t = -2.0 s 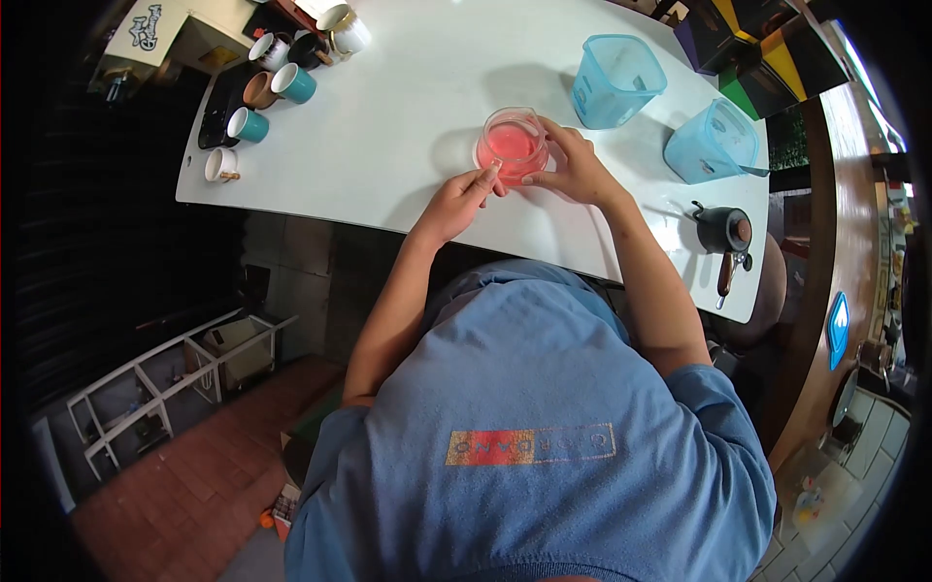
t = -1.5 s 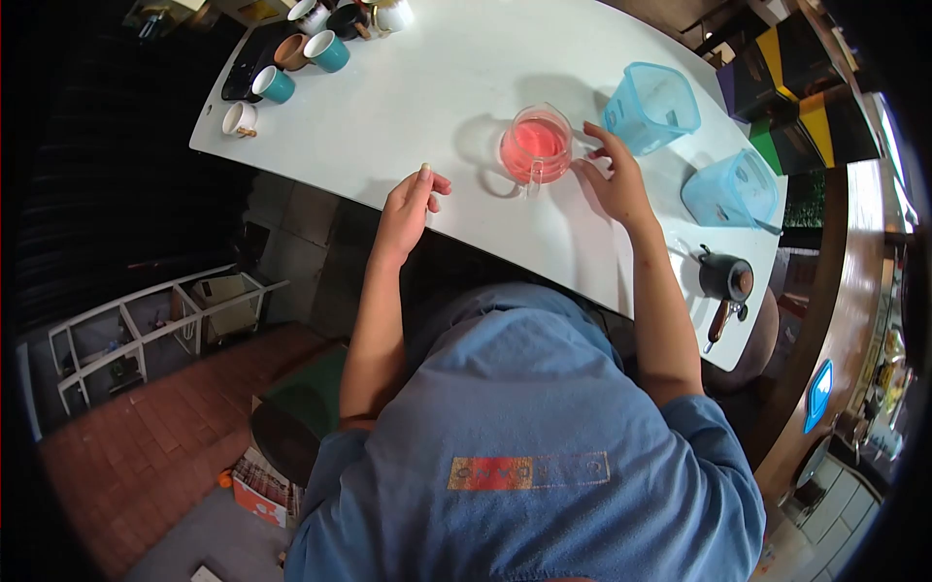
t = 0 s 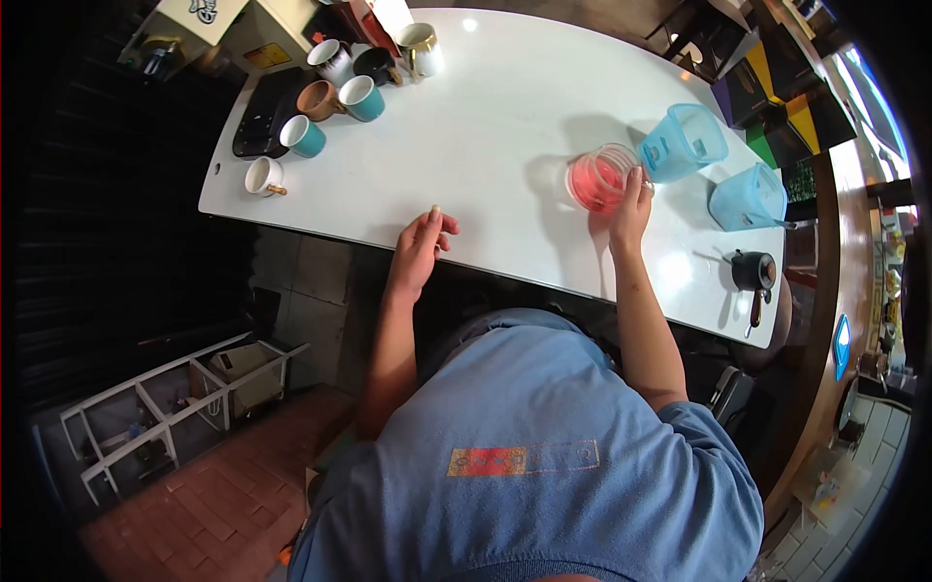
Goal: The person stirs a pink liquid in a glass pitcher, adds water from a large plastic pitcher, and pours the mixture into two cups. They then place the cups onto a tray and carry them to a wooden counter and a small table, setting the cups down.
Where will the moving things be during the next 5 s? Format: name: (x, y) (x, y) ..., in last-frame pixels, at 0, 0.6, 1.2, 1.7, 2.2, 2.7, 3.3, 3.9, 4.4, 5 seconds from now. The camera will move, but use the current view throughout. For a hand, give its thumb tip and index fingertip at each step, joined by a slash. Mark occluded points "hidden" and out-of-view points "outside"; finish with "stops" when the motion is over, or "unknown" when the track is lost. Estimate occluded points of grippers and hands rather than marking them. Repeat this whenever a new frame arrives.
clear glass pitcher: (603, 179) (568, 177) (590, 191) (604, 187) (611, 182) (604, 176) (640, 192) (652, 202) (706, 185) (743, 204)
teal cup with white interior: (361, 99) (361, 99) (361, 99) (361, 99) (361, 99) (361, 99) (363, 95) (371, 117) (468, 187) (616, 259)
left hand: (434, 206)/(453, 223) (412, 232)/(441, 246) (425, 218)/(452, 230) (451, 195)/(472, 211) (445, 185)/(465, 205) (419, 169)/(428, 181) (392, 94)/(347, 106) (402, 113)/(370, 103) (496, 203)/(450, 161) (615, 286)/(590, 217)
right hand: (633, 168)/(638, 162) (611, 155)/(600, 133) (630, 169)/(612, 140) (638, 163)/(617, 139) (650, 153)/(629, 133) (643, 145)/(620, 128) (679, 177)/(665, 145) (699, 192)/(679, 155) (741, 172)/(715, 132) (775, 191)/(752, 138)

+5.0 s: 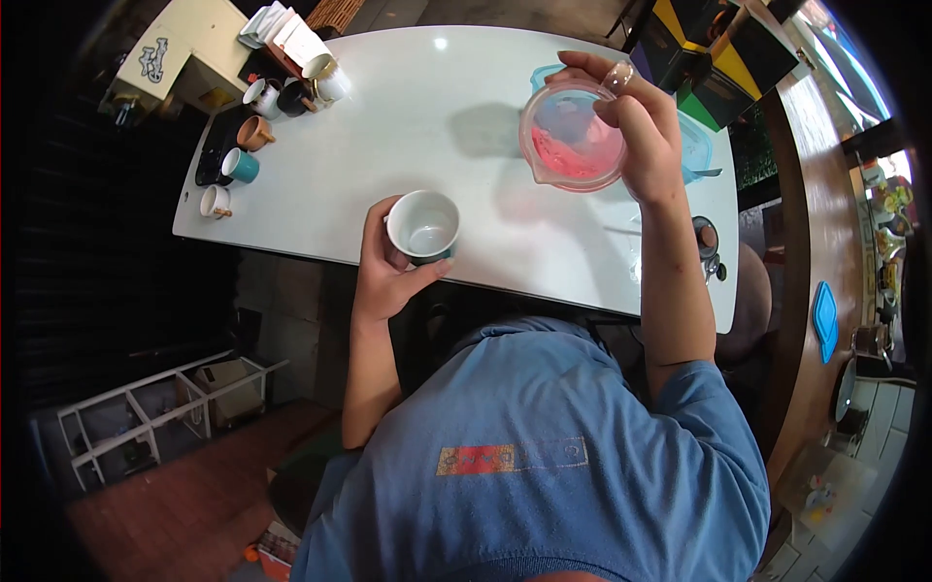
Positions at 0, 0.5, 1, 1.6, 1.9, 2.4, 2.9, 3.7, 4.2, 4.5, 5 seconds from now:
clear glass pitcher: (574, 135) (558, 108) (537, 104) (537, 120) (536, 123) (539, 122) (542, 127) stops
teal cup with white interior: (422, 228) (477, 238) (487, 223) (497, 230) (498, 227) (502, 224) (505, 222) (510, 221) stops
left hand: (444, 260)/(407, 195) (496, 278)/(460, 188) (511, 259)/(466, 175) (522, 266)/(480, 181) (520, 263)/(481, 181) (527, 258)/(486, 178) unknown
right hand: (610, 104)/(570, 58) (596, 71)/(534, 15) (571, 75)/outside (570, 101)/(517, 14) (566, 107)/(518, 20) (561, 99)/(517, 16) (569, 109)/(517, 21) (570, 111)/(516, 30) (566, 111)/(515, 32) (565, 107)/(518, 32) (564, 109)/(517, 40)

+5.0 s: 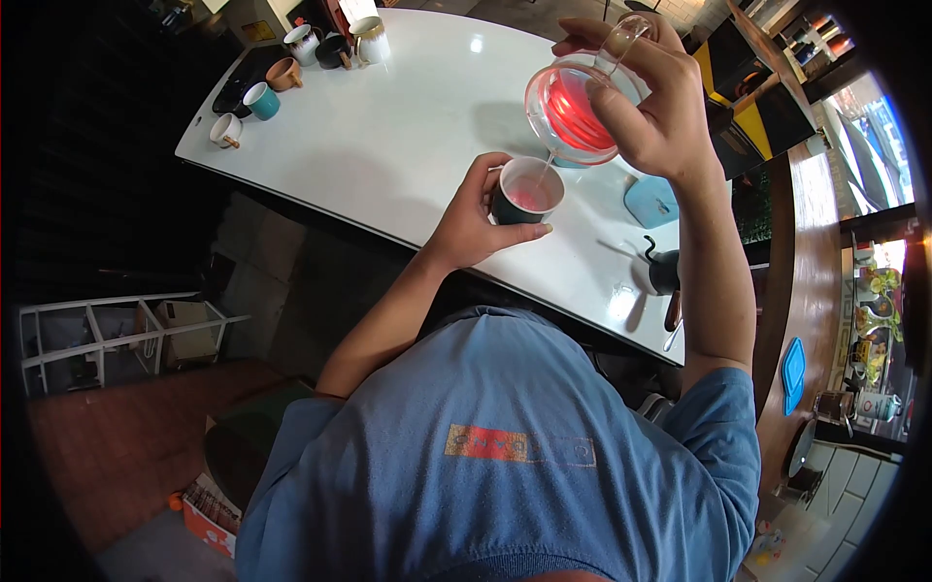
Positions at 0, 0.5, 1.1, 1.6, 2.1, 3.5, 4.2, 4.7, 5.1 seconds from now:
right hand: (608, 94)/(581, 33) (608, 91)/(585, 30) (599, 83)/(566, 22) (605, 81)/(573, 22) (610, 88)/(576, 25) (609, 95)/(583, 32) (597, 75)/(575, 30) (598, 85)/(575, 35) (600, 88)/(574, 31)

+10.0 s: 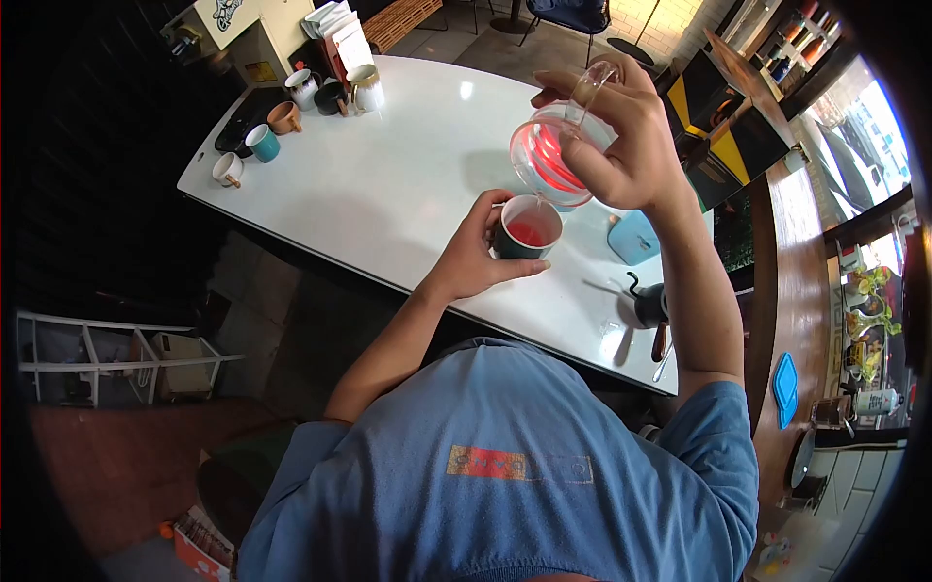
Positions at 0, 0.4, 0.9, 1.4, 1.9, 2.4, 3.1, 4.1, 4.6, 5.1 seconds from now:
clear glass pitcher: (556, 156) (551, 147) (536, 133) (536, 146) (540, 186) (543, 189) (482, 155) (466, 183) (540, 205) (550, 130)
teal cup with white interior: (529, 227) (521, 227) (486, 213) (390, 158) (389, 134) (393, 124) stops
teal cup with white interior: (262, 143) (262, 143) (262, 143) (262, 143) (262, 143) (262, 143) (262, 143) (257, 148) (317, 173) (347, 143)
left hand: (542, 268)/(519, 194) (537, 265)/(510, 194) (500, 250)/(476, 183) (407, 175)/(385, 141) (406, 143)/(386, 121) (410, 133)/(390, 114) (302, 134)/(271, 140) (277, 145)/(246, 144) (343, 181)/(300, 161) (365, 161)/(341, 121)
right hand: (577, 142)/(550, 86) (570, 136)/(542, 74) (556, 109)/(541, 71) (572, 126)/(564, 92) (577, 177)/(586, 141) (582, 179)/(596, 144) (521, 135)/(509, 118) (501, 165)/(503, 140) (569, 191)/(554, 152) (584, 110)/(567, 78)

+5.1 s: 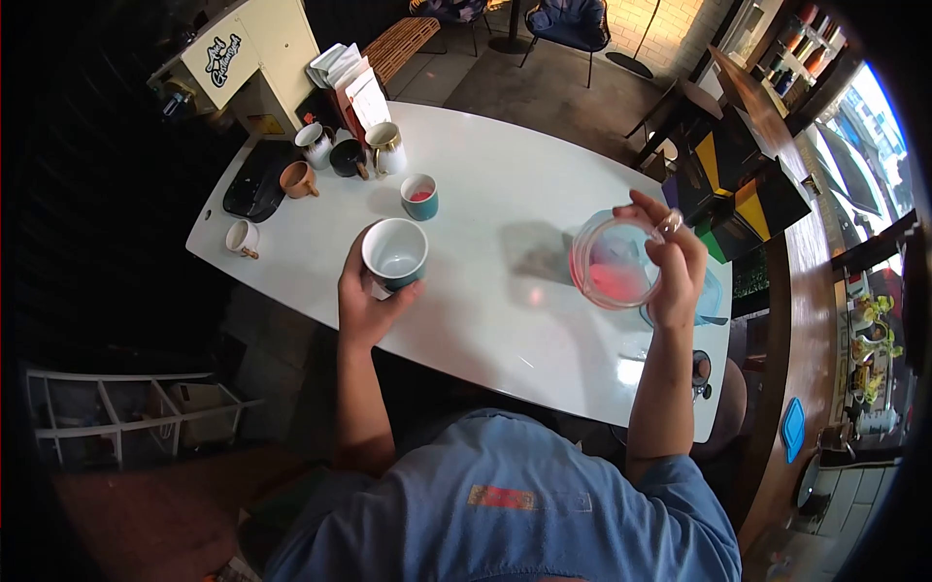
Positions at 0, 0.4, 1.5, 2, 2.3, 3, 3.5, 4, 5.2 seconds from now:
clear glass pitcher: (616, 260) (562, 191) (485, 177) (491, 184) (493, 188) (502, 194) (502, 210) (499, 227) (457, 225)
teal cup with white interior: (395, 255) (423, 251) (463, 260) (474, 262) (479, 264) (488, 266) (492, 272) (496, 283) (475, 280)
left hand: (418, 278)/(382, 224) (437, 285)/(419, 215) (467, 299)/(467, 227) (479, 301)/(477, 229) (484, 304)/(483, 232) (494, 304)/(493, 238) (496, 309)/(497, 242) (499, 317)/(500, 252) (479, 314)/(477, 250)
right hand: (653, 246)/(633, 196) (597, 170)/(572, 119) (508, 157)/(483, 101) (513, 166)/(481, 94) (512, 185)/(487, 130) (517, 193)/(502, 133) (512, 207)/(500, 132) (507, 221)/(495, 147) (472, 219)/(445, 147)

